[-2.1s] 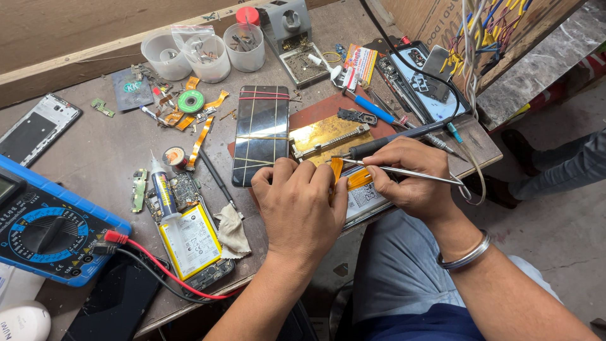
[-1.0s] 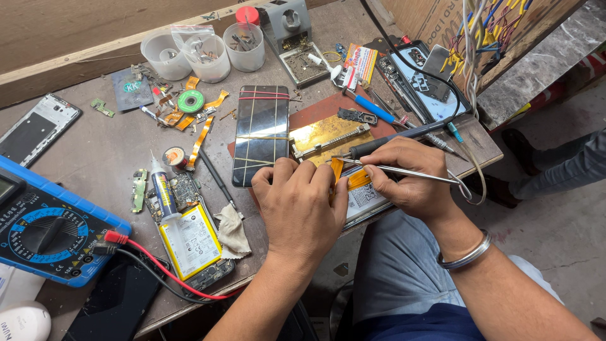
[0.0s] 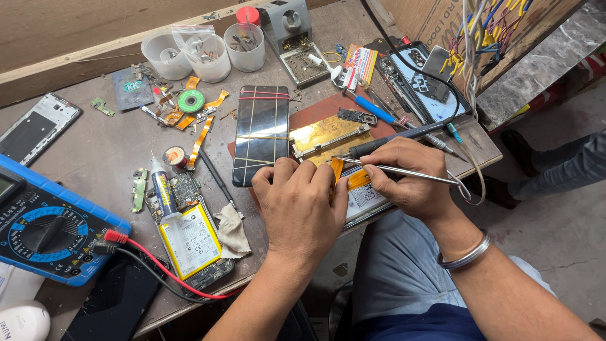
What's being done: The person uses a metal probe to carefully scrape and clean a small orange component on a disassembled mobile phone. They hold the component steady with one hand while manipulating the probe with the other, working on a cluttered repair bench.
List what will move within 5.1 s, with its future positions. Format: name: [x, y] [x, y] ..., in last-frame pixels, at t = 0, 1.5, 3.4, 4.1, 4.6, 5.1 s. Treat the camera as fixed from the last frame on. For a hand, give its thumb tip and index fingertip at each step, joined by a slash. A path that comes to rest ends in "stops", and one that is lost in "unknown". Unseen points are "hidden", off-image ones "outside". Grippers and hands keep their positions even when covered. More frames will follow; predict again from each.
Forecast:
metal probe: [397, 170] [414, 160] [429, 150] stops
orange flex cable: [337, 171] [338, 170] [353, 190] stops
left hand: [345, 180]/[329, 182] [345, 176]/[326, 179] [364, 205]/[330, 198] stops
right hand: [368, 168]/[367, 158] [385, 154]/[384, 146] [403, 141]/[398, 134] stops

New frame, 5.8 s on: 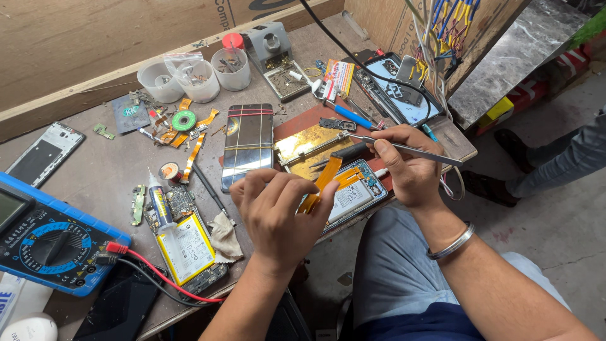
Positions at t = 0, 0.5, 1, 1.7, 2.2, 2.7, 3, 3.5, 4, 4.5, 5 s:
metal probe: [403, 148] [400, 148] [399, 150] [379, 170] stops
orange flex cable: [323, 179] [311, 175] [313, 175] [317, 175] stops
left hand: [333, 184]/[312, 194] [319, 179]/[303, 192] [323, 181]/[307, 191] [326, 182]/[312, 187] stops
right hand: [380, 143]/[376, 136] [377, 143]/[372, 137] [375, 145]/[372, 139] [353, 169]/[350, 161] stops

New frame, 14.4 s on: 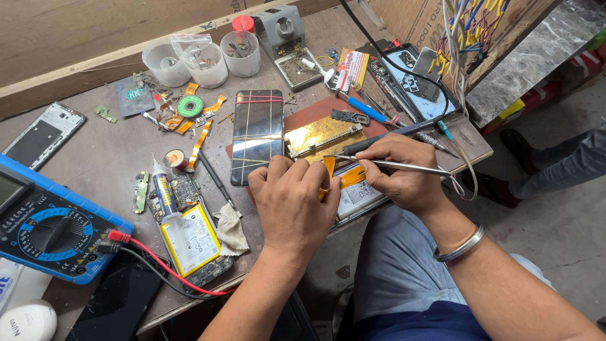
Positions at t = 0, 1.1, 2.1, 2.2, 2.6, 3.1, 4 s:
metal probe: hidden [393, 164] [402, 153] stops
orange flex cable: [329, 170] [328, 169] [333, 172] [333, 172] [336, 181] [351, 192] [349, 192]
left hand: [339, 180]/[323, 180] [338, 180]/[323, 180] [341, 175]/[319, 185] [342, 177]/[319, 187] [349, 186]/[322, 190] [357, 206]/[323, 206] [358, 206]/[322, 209]

